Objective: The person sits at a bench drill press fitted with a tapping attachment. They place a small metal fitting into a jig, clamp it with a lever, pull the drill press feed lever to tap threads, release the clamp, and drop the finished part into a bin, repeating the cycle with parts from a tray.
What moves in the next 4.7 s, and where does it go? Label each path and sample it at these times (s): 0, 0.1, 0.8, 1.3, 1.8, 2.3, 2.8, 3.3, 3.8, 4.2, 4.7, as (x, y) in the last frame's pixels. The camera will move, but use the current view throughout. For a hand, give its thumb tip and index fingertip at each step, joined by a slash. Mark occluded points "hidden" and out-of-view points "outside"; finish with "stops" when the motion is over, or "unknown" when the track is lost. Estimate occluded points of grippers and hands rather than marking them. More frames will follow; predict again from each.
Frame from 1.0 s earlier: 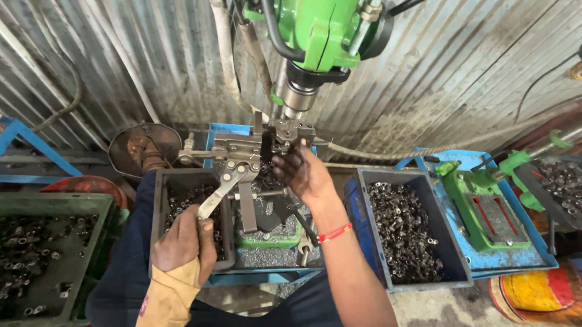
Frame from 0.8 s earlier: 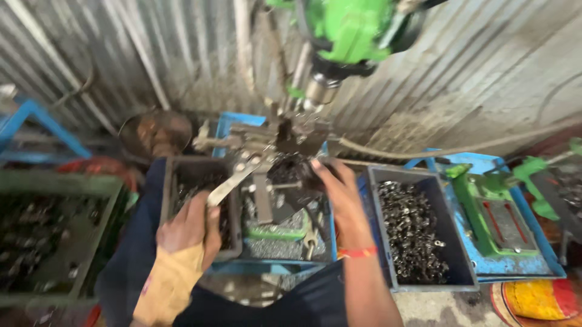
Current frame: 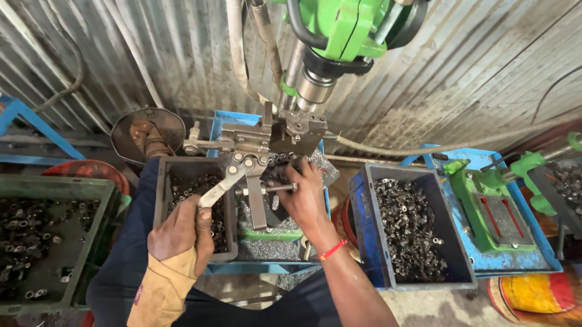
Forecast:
steel toggle clamp lever: (219, 190) (219, 190) (219, 190) (215, 181) (219, 160) (223, 158) (218, 161) (217, 161) (217, 161) (220, 178) (222, 190)
black drill press feed lever: outside outside outside outside outside (476, 19) (473, 32) (467, 46) (438, 66) outside outside
left hand: (205, 211)/(200, 198) (205, 211)/(200, 199) (205, 210)/(200, 201) (190, 180)/(187, 164) (209, 133)/(206, 129) (213, 130)/(205, 131) (207, 132)/(202, 131) (206, 131)/(200, 130) (207, 131)/(201, 130) (197, 181)/(193, 156) (210, 209)/(204, 196)
right hand: (275, 184)/(281, 171) (279, 185)/(283, 175) (296, 151)/(296, 144) (307, 148)/(304, 144) outside outside/(534, 3) outside outside/(573, 87) outside/(513, 128) (398, 138)/(390, 135) (306, 200)/(304, 202)

